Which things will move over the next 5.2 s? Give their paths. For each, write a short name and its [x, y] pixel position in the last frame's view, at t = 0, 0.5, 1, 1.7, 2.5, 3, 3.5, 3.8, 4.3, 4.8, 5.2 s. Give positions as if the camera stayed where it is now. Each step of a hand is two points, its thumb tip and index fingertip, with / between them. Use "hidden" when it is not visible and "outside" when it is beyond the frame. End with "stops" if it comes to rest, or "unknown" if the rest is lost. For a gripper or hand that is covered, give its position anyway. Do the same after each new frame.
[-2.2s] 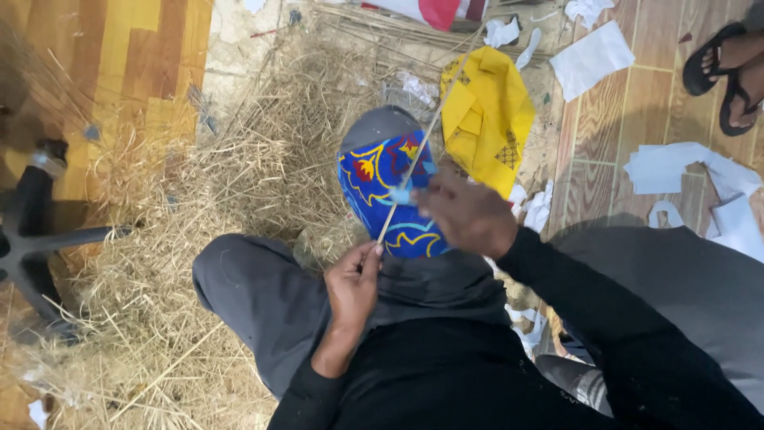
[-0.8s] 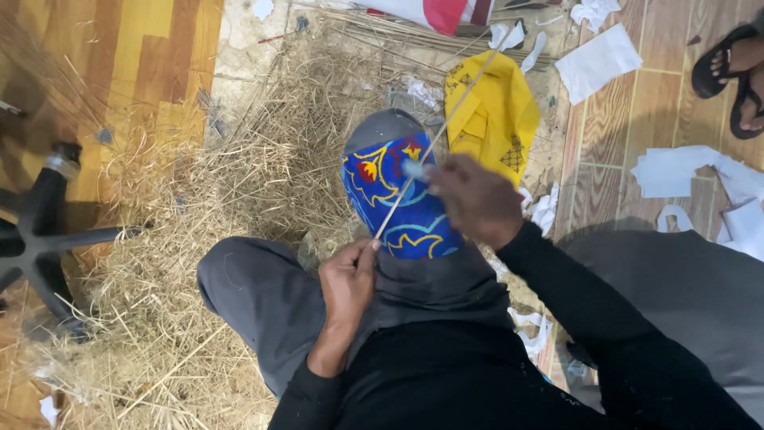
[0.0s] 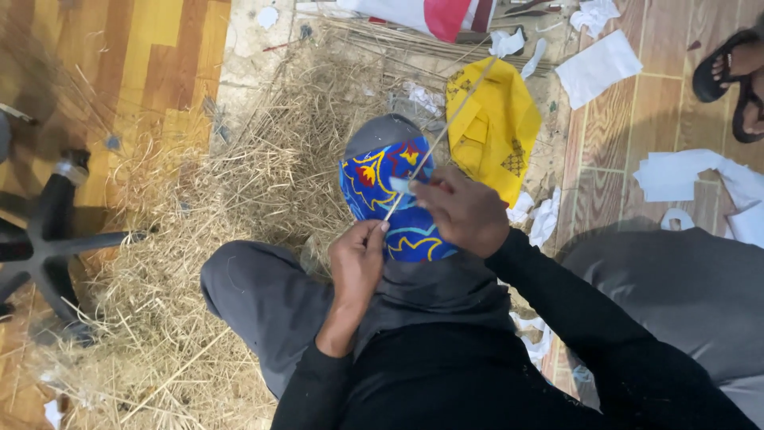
thin bamboo strip: [415, 173] [394, 208] [378, 191] [409, 171] [381, 192] [375, 195] [392, 183] [391, 173] [371, 161] [365, 135] [392, 114]
red-handled knife: [417, 189] [414, 205] [422, 201] [434, 196] [501, 206] [494, 184] [489, 185] [522, 164] [449, 179] [422, 195] [450, 214]
blue patterned cloth: [392, 199] [392, 199] [392, 199] [392, 199] [431, 207] [438, 182] [436, 175] [446, 165] [426, 155] [428, 151] [445, 167]
left hand: [384, 226]/[388, 228] [368, 247]/[372, 246] [354, 258]/[365, 264] [371, 252]/[378, 252] [349, 256]/[354, 257] [356, 258]/[357, 247] [371, 248]/[378, 249] [376, 239]/[384, 241] [371, 232]/[379, 233] [366, 212]/[368, 208] [376, 199]/[377, 191]
right hand: [420, 203]/[407, 191] [432, 207]/[413, 199] [483, 133]/[484, 126] [409, 196]/[403, 183] [479, 201]/[485, 193] [475, 178]/[482, 175] [478, 177]/[479, 178] [504, 163]/[511, 164] [442, 184]/[434, 156] [424, 199]/[423, 192] [435, 220]/[435, 212]

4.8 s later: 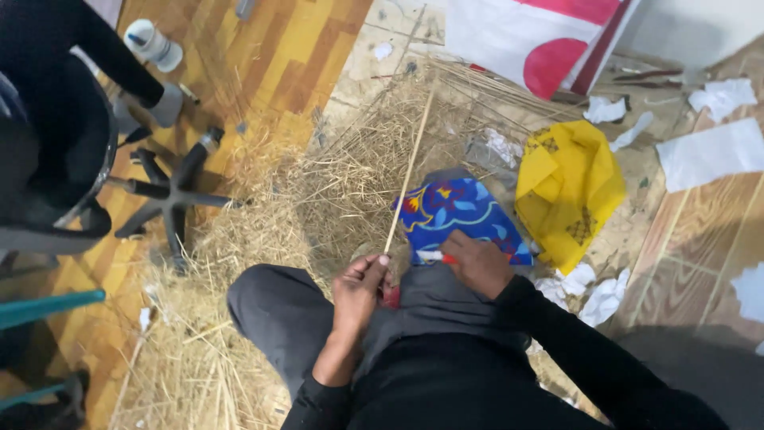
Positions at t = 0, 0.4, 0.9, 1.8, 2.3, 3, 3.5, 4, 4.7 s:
thin bamboo strip: [402, 193] [426, 183] [451, 212] [412, 230] [411, 223] [418, 219] [406, 221] [425, 216] [395, 214]
red-handled knife: [446, 257] [463, 284] [463, 258] [478, 229] [483, 210] [499, 242] [467, 210] [493, 227] [416, 310]
blue patterned cloth: [460, 219] [467, 239] [446, 250] [439, 260] [437, 248] [445, 261] [429, 261] [431, 230] [422, 237]
left hand: [384, 260]/[388, 257] [393, 252]/[397, 245] [408, 281]/[418, 280] [391, 282]/[389, 274] [383, 277]/[389, 273] [385, 274]/[393, 274] [380, 273]/[387, 276] [401, 255]/[409, 255] [379, 262]/[386, 262]
right hand: [446, 261]/[448, 255] [446, 286]/[449, 277] [439, 256]/[436, 245] [465, 227]/[470, 205] [469, 209]/[477, 207] [478, 234]/[488, 217] [448, 206]/[456, 203] [476, 227]/[481, 214] [405, 327]/[401, 324]

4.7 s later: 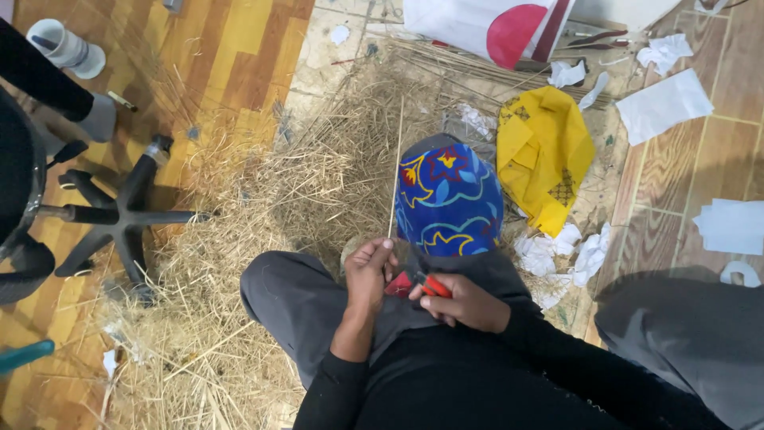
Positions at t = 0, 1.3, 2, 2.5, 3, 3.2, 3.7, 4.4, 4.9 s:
thin bamboo strip: [395, 191] [393, 191] [388, 199] [394, 222] [378, 218] [405, 215] [452, 175] [445, 177] [453, 175]
red-handled knife: [432, 284] [419, 292] [415, 290] [413, 289] [416, 280] [455, 233] [459, 199] [466, 196] [467, 199]
left hand: [386, 242]/[392, 242] [379, 251]/[386, 247] [379, 255]/[385, 255] [383, 273]/[389, 272] [374, 252]/[380, 250] [401, 232]/[406, 230] [435, 216]/[437, 223] stops
right hand: [424, 303]/[419, 300] [419, 311]/[411, 308] [414, 310]/[409, 309] [414, 309]/[407, 308] [428, 279]/[417, 285] [455, 237]/[444, 221] [456, 208]/[461, 187] [458, 198]/[473, 187] [464, 207]/[470, 189]

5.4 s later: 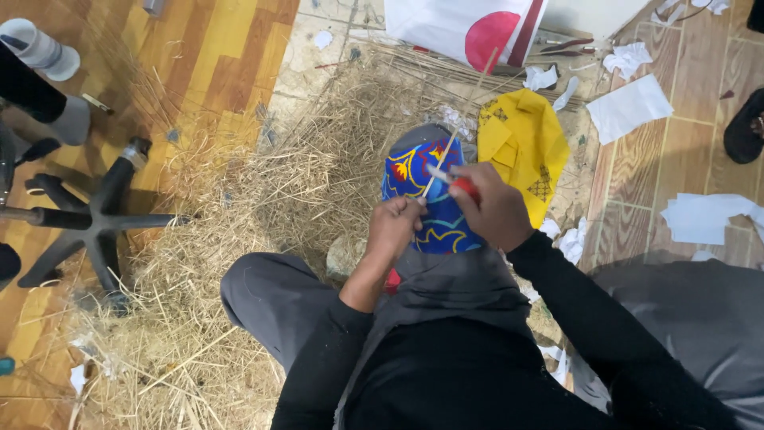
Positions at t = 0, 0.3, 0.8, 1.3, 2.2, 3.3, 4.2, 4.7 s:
thin bamboo strip: [439, 164] [431, 187] [427, 197] [427, 199] [419, 211] [421, 203] stops
red-handled knife: [460, 184] [473, 142] [469, 127] [456, 145] [441, 150] [442, 140] [434, 142] [434, 144]
left hand: [419, 202]/[424, 215] [417, 219]/[420, 230] [411, 233]/[416, 243] [413, 235]/[417, 243] [405, 251]/[410, 252] [407, 243]/[413, 245] [405, 244]/[408, 250] [406, 240]/[410, 243]
right hand: [448, 190]/[456, 171] [447, 157]/[489, 98] [439, 157]/[470, 90] [437, 166]/[462, 98] [421, 186]/[438, 105] [434, 181]/[440, 98] [430, 183]/[432, 100] [428, 185]/[432, 102]

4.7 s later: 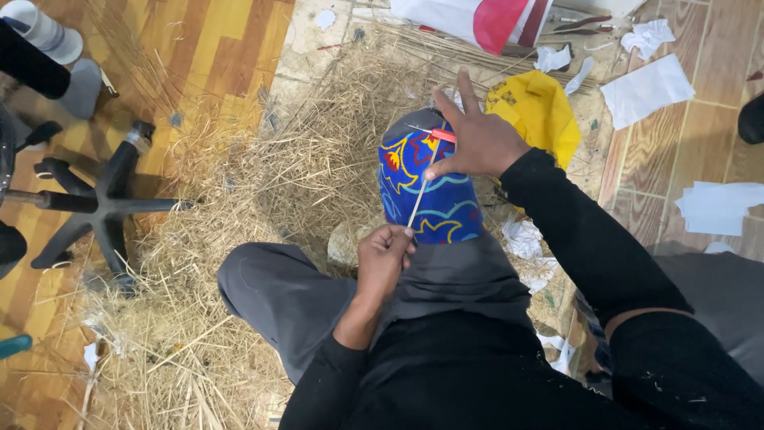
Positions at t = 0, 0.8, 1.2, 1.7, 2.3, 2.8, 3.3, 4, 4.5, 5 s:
thin bamboo strip: [419, 198] [431, 162] [429, 158] [432, 157] [429, 161] [431, 170] [435, 165] [424, 202] [441, 169] [439, 187]
red-handled knife: [441, 135] [439, 180] [438, 182] [438, 184] [434, 186] [439, 187] [441, 186] [449, 173] [444, 190] [482, 143]
left hand: [408, 233]/[412, 236] [419, 190]/[421, 200] [415, 192]/[418, 202] [418, 190]/[420, 201] [417, 198]/[419, 213] [416, 213]/[416, 228] [420, 204]/[421, 218] [403, 253]/[404, 266] [428, 205]/[428, 218] [421, 229]/[423, 242]
right hand: [433, 178]/[440, 91] [444, 188]/[428, 171] [438, 194]/[441, 188] [440, 195]/[431, 178] [436, 195]/[429, 183] [440, 196]/[432, 182] [440, 195]/[434, 181] [451, 185]/[446, 174] [448, 200]/[438, 186] [481, 157]/[478, 144]

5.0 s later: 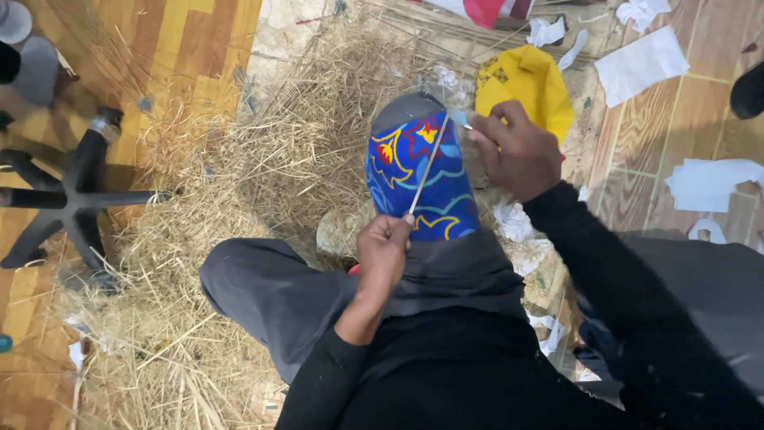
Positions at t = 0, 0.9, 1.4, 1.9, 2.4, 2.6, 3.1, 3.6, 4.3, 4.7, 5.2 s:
thin bamboo strip: [426, 171] [416, 172] [420, 153] [412, 165] [416, 160] [413, 162] [412, 166] [418, 159] [412, 158] [410, 167] [406, 170]
red-handled knife: [470, 123] [441, 152] [426, 171] [442, 154] [422, 178] [417, 194] [439, 139] [426, 178] [420, 173] [423, 162] [420, 163]
left hand: [410, 216]/[412, 229] [403, 216]/[406, 231] [406, 196]/[408, 211] [397, 214]/[399, 230] [402, 205]/[404, 219] [399, 207]/[402, 220] [399, 217]/[402, 230] [403, 207]/[405, 220] [395, 221]/[397, 234] stops
right hand: [470, 139]/[467, 125] [443, 167]/[438, 154] [431, 179]/[423, 167] [442, 164]/[439, 155] [429, 184]/[420, 174] [427, 198]/[413, 187] [445, 153]/[440, 142] [427, 187]/[416, 172] [429, 182]/[417, 171] [431, 167]/[425, 156] [426, 180]/[416, 167]

